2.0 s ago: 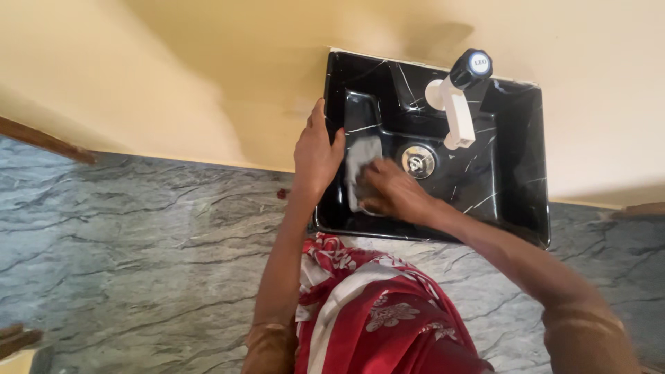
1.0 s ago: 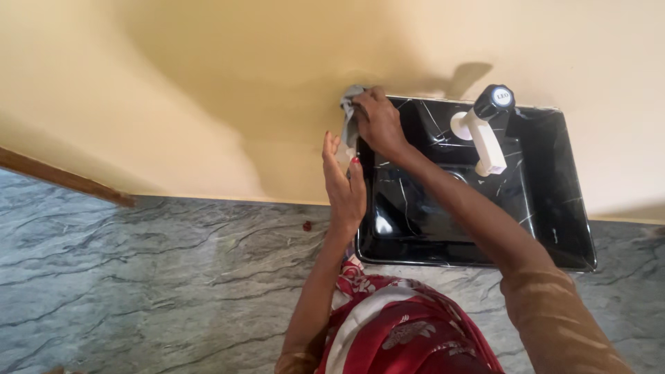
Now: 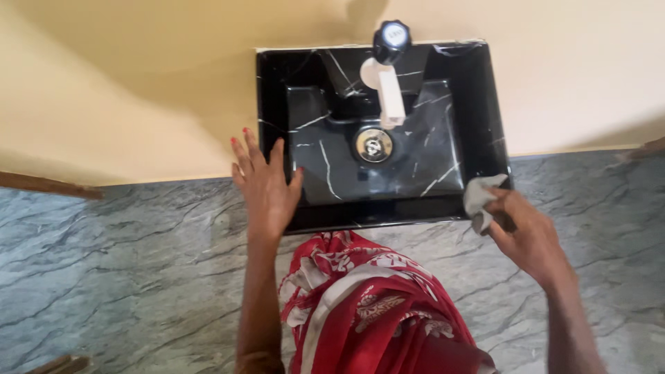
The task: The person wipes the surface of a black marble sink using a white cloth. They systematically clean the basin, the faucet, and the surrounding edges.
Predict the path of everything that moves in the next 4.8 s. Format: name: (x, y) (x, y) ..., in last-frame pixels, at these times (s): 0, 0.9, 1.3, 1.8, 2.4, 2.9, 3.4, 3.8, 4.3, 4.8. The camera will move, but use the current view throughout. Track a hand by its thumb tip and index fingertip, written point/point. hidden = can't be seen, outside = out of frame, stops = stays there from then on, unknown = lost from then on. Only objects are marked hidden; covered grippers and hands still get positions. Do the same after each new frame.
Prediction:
light gray cloth: (481, 199) (509, 172) (473, 86) (488, 123) (354, 209) (464, 203) (404, 220) (422, 212) (462, 205) (486, 178)
left hand: (299, 171)/(279, 141) (289, 175)/(272, 158) (287, 174)/(270, 159) (288, 178)/(267, 153) (290, 184)/(276, 164) (294, 192)/(284, 172) (298, 186)/(293, 164) (298, 187)/(297, 164) stops
right hand: (485, 223)/(489, 209) (525, 189)/(517, 165) (478, 84)/(477, 60) (492, 114)/(493, 117) (343, 233)/(338, 206) (456, 219)/(463, 200) (393, 228)/(406, 216) (411, 210)/(439, 207) (457, 209)/(461, 194) (481, 185)/(475, 173)

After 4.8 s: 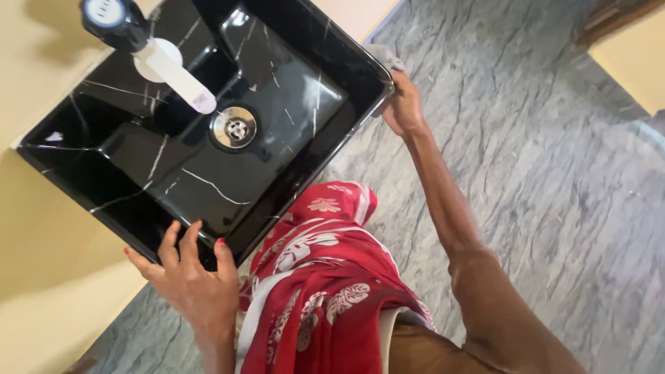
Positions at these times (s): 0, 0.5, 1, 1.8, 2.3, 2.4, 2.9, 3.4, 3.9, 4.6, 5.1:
light gray cloth: (386, 64) (343, 24) outside outside (291, 80) (269, 39) (277, 189) (202, 181) (312, 136) (333, 144) (263, 248)
left hand: (221, 244)/(198, 226) (224, 249)/(201, 235) (225, 253)/(206, 248) (229, 265)/(215, 261) (227, 265)/(205, 262) (228, 264)/(208, 262) (224, 265)/(204, 262) (234, 258)/(213, 254) (229, 268)/(210, 264) (227, 265)/(208, 260) (227, 263)/(211, 257)
right hand: (387, 75)/(373, 69) (354, 39)/(342, 52) outside (302, 30)/(266, 17) (325, 81)/(277, 94) (295, 49)/(253, 49) (321, 173)/(276, 202) (232, 203)/(196, 188) (352, 135)/(306, 157) (363, 146)/(337, 160) (308, 261)/(267, 276)

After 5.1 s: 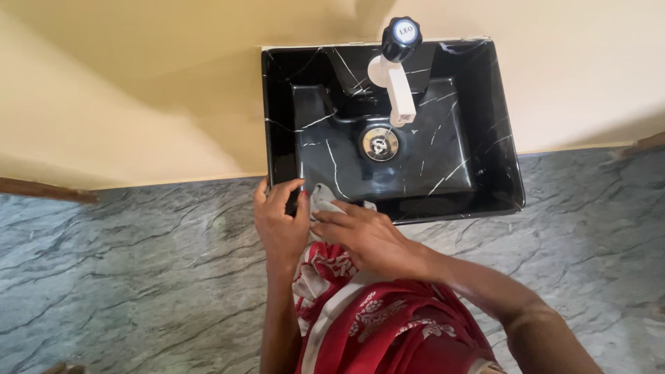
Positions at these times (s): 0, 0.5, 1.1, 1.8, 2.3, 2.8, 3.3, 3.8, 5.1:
light gray cloth: (332, 207) (387, 201) (306, 98) (441, 102) (393, 190) (311, 111) (413, 198) (366, 227) (279, 207)
left hand: (304, 194)/(301, 181) (300, 196)/(296, 183) (309, 201)/(304, 187) (304, 195)/(300, 183) (308, 195)/(303, 183) (314, 192)/(309, 181) (306, 194)/(302, 182) (292, 230)/(292, 218) (274, 211)/(249, 195)
right hand: (352, 243)/(319, 227) (415, 215)/(383, 201) (315, 119)/(298, 92) (463, 131)/(435, 104) (411, 208)/(382, 193) (312, 139)/(302, 112) (428, 213)/(401, 192) (387, 237)/(365, 228) (365, 213)/(356, 196)

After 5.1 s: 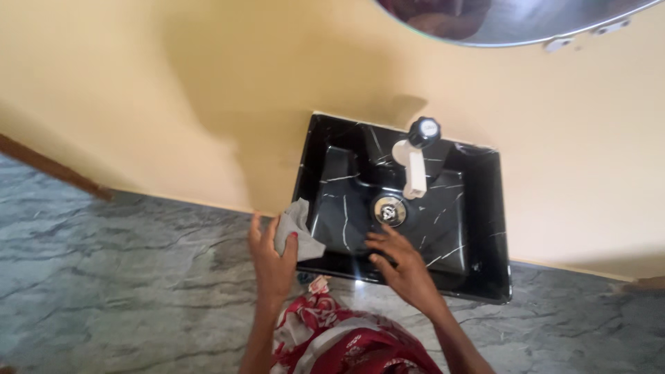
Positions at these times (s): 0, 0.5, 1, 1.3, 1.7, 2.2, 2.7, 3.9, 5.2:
light gray cloth: (297, 232) (311, 188) (315, 119) (312, 132) (303, 180) (337, 247) (357, 248) (312, 122) (396, 253)
left hand: (292, 234)/(276, 214) (315, 206)/(298, 173) (322, 132)/(312, 118) (320, 147)/(309, 140) (309, 193)/(300, 182) (361, 251)/(350, 242) (378, 256)/(370, 241) (321, 132)/(306, 123) (452, 279)/(444, 256)
right hand: (370, 259)/(366, 242) (370, 259)/(369, 244) (367, 260)/(365, 248) (372, 257)/(370, 249) (435, 293)/(423, 261) (449, 288)/(453, 263) (452, 285)/(455, 262) (442, 292)/(445, 263) (446, 277)/(453, 263)

